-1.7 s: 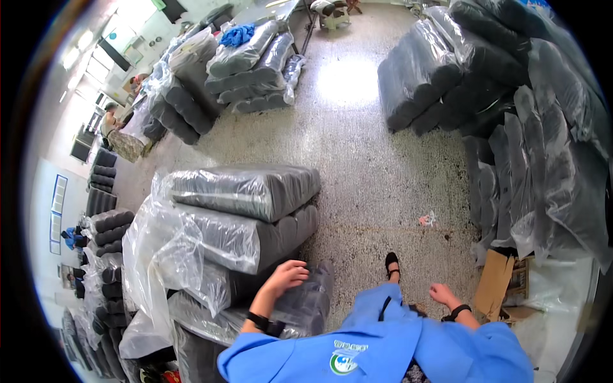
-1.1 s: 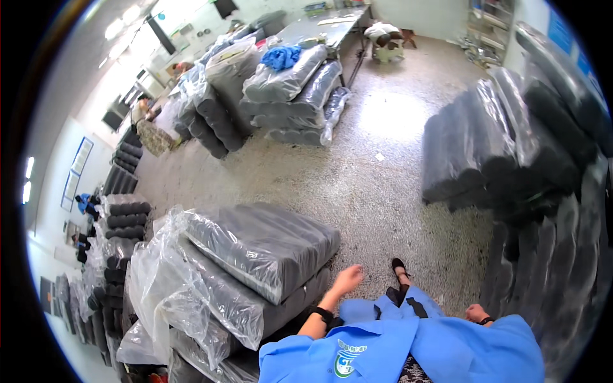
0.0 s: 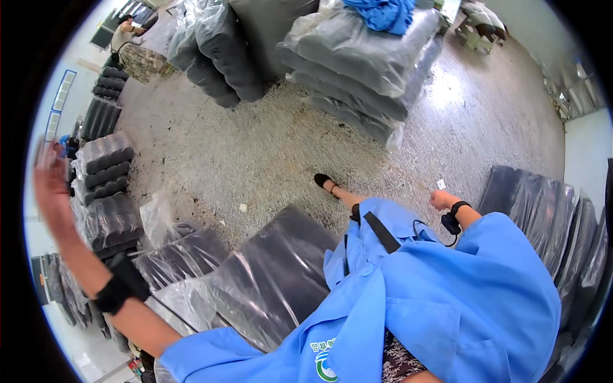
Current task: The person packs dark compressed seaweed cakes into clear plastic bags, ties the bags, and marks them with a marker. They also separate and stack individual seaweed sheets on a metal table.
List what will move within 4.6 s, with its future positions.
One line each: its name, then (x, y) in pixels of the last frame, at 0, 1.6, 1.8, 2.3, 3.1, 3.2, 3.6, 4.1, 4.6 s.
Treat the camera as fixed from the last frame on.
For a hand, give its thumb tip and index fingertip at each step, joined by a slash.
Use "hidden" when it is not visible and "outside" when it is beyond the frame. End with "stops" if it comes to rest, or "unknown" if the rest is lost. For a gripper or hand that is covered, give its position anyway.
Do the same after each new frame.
empty clear plastic bag: hidden (176, 349) (176, 349) (176, 349) (176, 349) (176, 349) (176, 349) (166, 346) (134, 246)
left hand: (61, 154)/(62, 139) (137, 207)/(139, 208) (138, 218)/(140, 217) (123, 236)/(126, 238) (117, 246)/(120, 246) (115, 252)/(118, 253) (135, 302)/(137, 303) (126, 301)/(127, 300) (84, 208)/(80, 206)
right hand: (428, 202)/(429, 204) (144, 136)/(146, 133) (125, 163)/(126, 161) (109, 209)/(110, 207) (116, 278)/(117, 278) (117, 286)/(118, 286) (121, 304)/(122, 304) (119, 306)/(120, 306) (133, 328)/(134, 328)

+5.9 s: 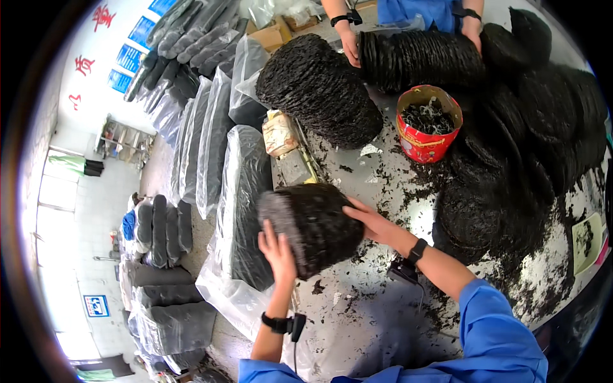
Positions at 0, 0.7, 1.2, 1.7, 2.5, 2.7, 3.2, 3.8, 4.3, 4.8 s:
short stack of seaweed cakes: (311, 228) (270, 60) hidden hidden hidden hidden hidden hidden hidden hidden
tall stack of seaweed cakes: (319, 91) (319, 87) (286, 98) (281, 199) (421, 323) (423, 324) (425, 332) (426, 333) outside hidden
left hand: (281, 234)/(266, 220) (222, 44)/(226, 44) (183, 75)/(193, 74) (168, 227)/(177, 219) (316, 328)/(332, 321) (300, 329)/(319, 319) (310, 334)/(327, 323) (324, 320)/(342, 312) outside unknown
right hand: (346, 203)/(336, 198) (353, 98)/(361, 92) (376, 102)/(380, 113) (408, 189)/(394, 189) (522, 296)/(511, 293) (534, 296)/(521, 291) (532, 304)/(519, 298) (510, 346)/(507, 330) outside unknown

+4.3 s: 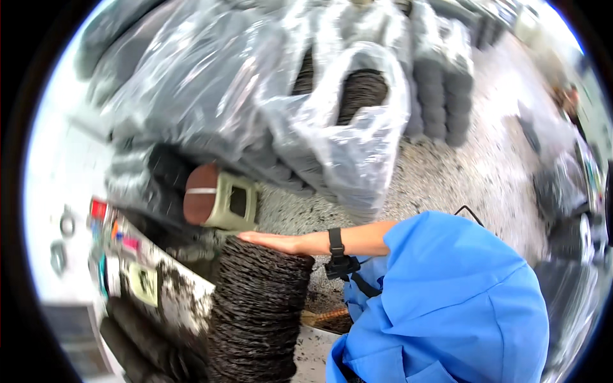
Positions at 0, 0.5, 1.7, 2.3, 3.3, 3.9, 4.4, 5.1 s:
tall stack of seaweed cakes: (259, 311) (372, 30) (405, 32) (396, 46) (377, 63) (377, 64) (374, 76) (375, 82)
left hand: (206, 343)/(205, 328) (162, 103)/(184, 82) (379, 74)/(374, 65) (356, 72)/(359, 85) (376, 108)/(356, 109) (352, 14)/(348, 13) (379, 37)/(376, 46) (381, 40)/(376, 51)
right hand: (236, 243)/(234, 244) (473, 19)/(445, 22) (434, 1)/(432, 4) (405, 5)/(402, 9) (367, 16)/(366, 25) (370, 25)/(368, 32) (360, 36)/(359, 39) (371, 48)/(370, 48)

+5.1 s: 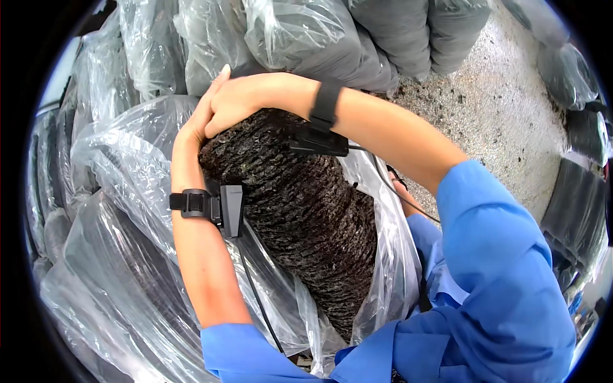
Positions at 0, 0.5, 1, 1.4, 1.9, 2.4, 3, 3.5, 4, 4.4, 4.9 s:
tall stack of seaweed cakes: (297, 206) (284, 198) (273, 198) (275, 194) (259, 194) (266, 186) (264, 185) (266, 189) (293, 206) (291, 214) (286, 204)
clear plastic bag with seaweed cakes: (383, 254) (387, 238) (377, 245) (380, 237) (385, 228) (384, 223) (380, 230) (379, 230) (379, 230) (379, 230) (372, 227)
left hand: (226, 72)/(241, 90) (221, 110)/(231, 109) (217, 112)/(224, 111) (196, 118)/(204, 117) (170, 141)/(176, 143) (183, 131)/(192, 132) (186, 124)/(196, 123) (191, 114)/(200, 110) (242, 116)/(243, 115) (239, 123)/(246, 118) (244, 120)/(249, 117)
right hand: (225, 115)/(223, 104) (314, 146)/(307, 136) (307, 140)/(297, 136) (276, 108)/(275, 113) (289, 122)/(284, 109) (330, 118)/(321, 132) (275, 135)/(279, 129) (198, 60)/(201, 71) (208, 123)/(225, 112) (204, 104)/(220, 94) (299, 106)/(301, 111)

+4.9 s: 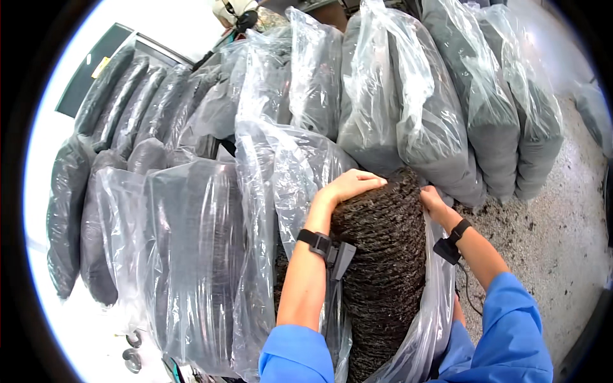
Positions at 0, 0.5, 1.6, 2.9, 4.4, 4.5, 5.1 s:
tall stack of seaweed cakes: (381, 259) (383, 255) (381, 246) (392, 209) (390, 238) (390, 237) (388, 230)
clear plastic bag with seaweed cakes: (429, 306) (439, 288) (431, 256) hidden (406, 295) (404, 294) (400, 299)
left hand: (382, 185)/(383, 185) (383, 182)/(385, 183) (398, 201)/(395, 198) (422, 200)/(411, 189) (450, 199)/(439, 192) (451, 199)/(439, 192) (449, 205)/(437, 195)
right hand: (412, 194)/(412, 198) (399, 167)/(390, 190) (401, 200)/(395, 210) (405, 233)/(397, 232) (378, 253)/(385, 254) stops

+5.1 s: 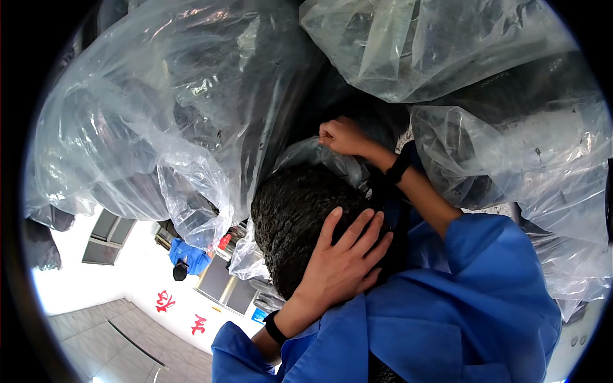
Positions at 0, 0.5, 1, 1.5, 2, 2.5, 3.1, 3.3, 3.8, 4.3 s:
tall stack of seaweed cakes: (311, 228) (313, 227) (313, 234) (299, 236) (292, 232) (294, 240) (299, 245) (292, 237) (286, 239) (285, 241)
clear plastic bag with seaweed cakes: (326, 161) (332, 165) (340, 166) (335, 170) (346, 191) (346, 184) (352, 157) (345, 174) (334, 170) (338, 196)
left hand: (378, 267)/(389, 237) (371, 268)/(383, 235) (357, 266)/(370, 233) (334, 251)/(345, 214) (316, 237)/(324, 198) (318, 239)/(328, 202) (326, 257)/(341, 223) (324, 245)/(337, 210) (316, 239)/(319, 204) (326, 239)/(328, 208)
right hand: (321, 140)/(325, 139) (325, 160)/(319, 154) (332, 146)/(333, 138) (335, 150)/(332, 156) (354, 191)/(366, 180) (351, 177)/(351, 174) (296, 140)/(301, 140) (341, 159)/(340, 163) (329, 186)/(325, 193) (308, 224)/(315, 216)

